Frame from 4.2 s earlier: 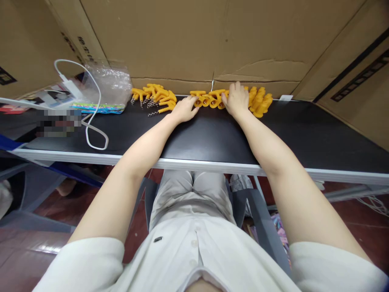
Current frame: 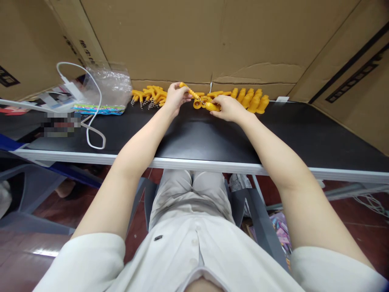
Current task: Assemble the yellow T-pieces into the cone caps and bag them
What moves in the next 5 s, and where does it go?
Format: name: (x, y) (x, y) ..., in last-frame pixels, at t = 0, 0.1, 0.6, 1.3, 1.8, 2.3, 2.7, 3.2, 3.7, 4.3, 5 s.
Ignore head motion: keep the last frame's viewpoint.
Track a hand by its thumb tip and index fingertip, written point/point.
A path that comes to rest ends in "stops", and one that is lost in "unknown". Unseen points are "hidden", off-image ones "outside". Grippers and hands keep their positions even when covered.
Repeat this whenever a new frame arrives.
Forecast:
yellow T-handle corkscrew: (187, 89) (187, 89) (195, 104) stops
left hand: (190, 88)/(183, 81) (191, 89)/(184, 81) (197, 104)/(194, 96) (189, 109)/(192, 101) (190, 109)/(194, 102) (190, 109)/(193, 102) (190, 110)/(194, 102) (191, 110)/(193, 101) (193, 110)/(193, 101) stops
right hand: (210, 112)/(208, 107) (210, 112)/(208, 107) (211, 109)/(209, 102) (207, 111)/(208, 99) (210, 89)/(210, 106) (209, 100)/(213, 108) (209, 97)/(213, 110) (207, 97)/(214, 108) (209, 109)/(214, 103) (211, 90)/(213, 106) (212, 90)/(212, 107)

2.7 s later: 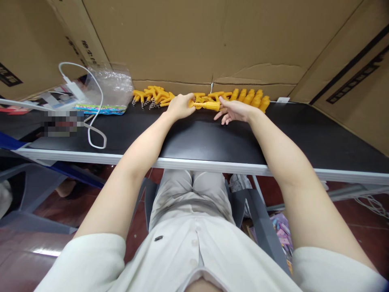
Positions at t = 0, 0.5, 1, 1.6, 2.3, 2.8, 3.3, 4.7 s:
yellow cone cap: (211, 105) (210, 105) (210, 104) (213, 104) (212, 104) (213, 105) (213, 105) (235, 98)
yellow T-handle corkscrew: (194, 104) (194, 104) (195, 104) (196, 104) (195, 104) (195, 105) (196, 104) (231, 91)
right hand: (210, 97)/(214, 111) (208, 98)/(215, 108) (210, 109)/(215, 104) (212, 90)/(214, 106) (213, 91)/(213, 108) (212, 90)/(214, 107) (213, 90)/(215, 107) (230, 103)/(228, 94)

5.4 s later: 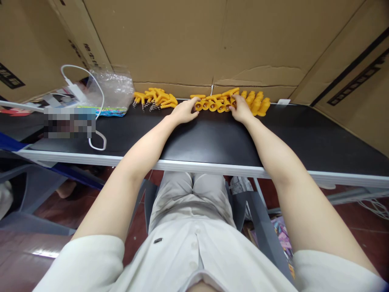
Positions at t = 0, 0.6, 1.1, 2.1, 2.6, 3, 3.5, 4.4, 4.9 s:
yellow cone cap: (256, 105) (256, 105) (256, 105) (252, 109) (238, 110) (218, 113) stops
left hand: (195, 113)/(200, 102) (195, 113)/(200, 103) (195, 114)/(200, 103) (196, 114)/(198, 113) (184, 106)/(188, 106) (171, 111)/(172, 104) (168, 110)/(169, 103) (176, 105)/(171, 99) (166, 91)/(164, 90)
right hand: (229, 109)/(228, 95) (228, 108)/(232, 93) (227, 106)/(230, 98) (251, 103)/(251, 99) (236, 108)/(234, 106) (212, 110)/(211, 106) (214, 111)/(211, 107) (213, 111)/(211, 106) (210, 114)/(213, 105)

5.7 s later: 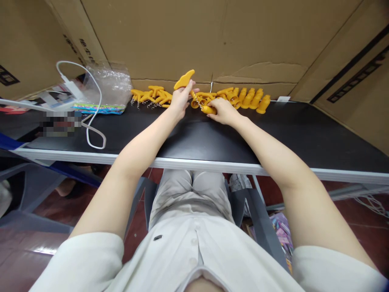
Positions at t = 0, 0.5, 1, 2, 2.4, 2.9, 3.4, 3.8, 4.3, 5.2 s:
yellow T-handle corkscrew: (185, 80) (188, 83) (190, 91) (193, 103) stops
left hand: (195, 76)/(197, 84) (196, 86)/(201, 88) (182, 75)/(200, 91) (192, 110)/(194, 103) (188, 110)/(191, 103) (188, 109)/(191, 102) (190, 108)/(193, 100) (190, 108)/(192, 102) (194, 107)/(193, 101) (194, 108)/(194, 101)
right hand: (206, 116)/(205, 110) (207, 113)/(207, 109) (205, 111)/(207, 106) (205, 110)/(205, 100) (206, 101)/(214, 104) (207, 102)/(213, 104) (211, 86)/(211, 106) (205, 104)/(213, 102) (206, 89)/(212, 103) (207, 92)/(214, 101)

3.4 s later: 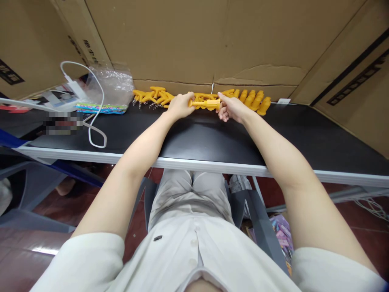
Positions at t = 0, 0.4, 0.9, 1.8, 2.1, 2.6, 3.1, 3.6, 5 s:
yellow cone cap: (212, 104) (211, 104) (211, 105) (211, 104) (211, 104) (217, 100) (241, 85) (230, 97) (228, 98)
yellow T-handle corkscrew: (194, 103) (194, 104) (194, 104) (194, 104) (194, 104) (197, 102) (228, 75) (225, 89) (224, 91)
yellow cone cap: (249, 100) (249, 100) (249, 100) (249, 100) (249, 100) (249, 100) (249, 100) (249, 100) (243, 107)
left hand: (191, 109)/(195, 102) (192, 109)/(193, 103) (195, 108)/(194, 102) (195, 109)/(195, 102) (195, 109)/(194, 103) (197, 110)/(198, 99) (196, 110)/(198, 105) (196, 111)/(198, 108) (196, 111)/(197, 112)
right hand: (213, 87)/(212, 107) (207, 105)/(214, 104) (208, 91)/(213, 105) (208, 94)/(215, 102) (209, 91)/(214, 103) (218, 87)/(221, 97) (237, 83)/(239, 80) (225, 100)/(222, 90) (235, 111)/(236, 105)

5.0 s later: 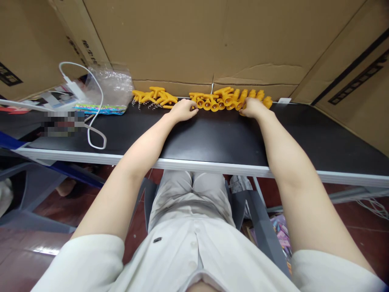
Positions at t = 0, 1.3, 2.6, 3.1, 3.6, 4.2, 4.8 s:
yellow cone cap: (243, 107) (224, 109) (208, 113) (210, 106) (213, 105) (212, 105) (210, 105)
yellow T-handle corkscrew: (169, 97) (163, 80) (186, 86) (189, 88) (194, 105) stops
left hand: (195, 111)/(197, 112) (172, 82)/(169, 80) (187, 88)/(179, 80) (195, 94)/(187, 80) (196, 112)/(194, 102) (190, 113)/(193, 106) (188, 113)/(192, 105)
right hand: (235, 110)/(236, 105) (220, 117)/(222, 109) (205, 119)/(206, 115) (203, 112)/(207, 109) (209, 112)/(210, 105) (207, 111)/(212, 101) (204, 104)/(211, 106)

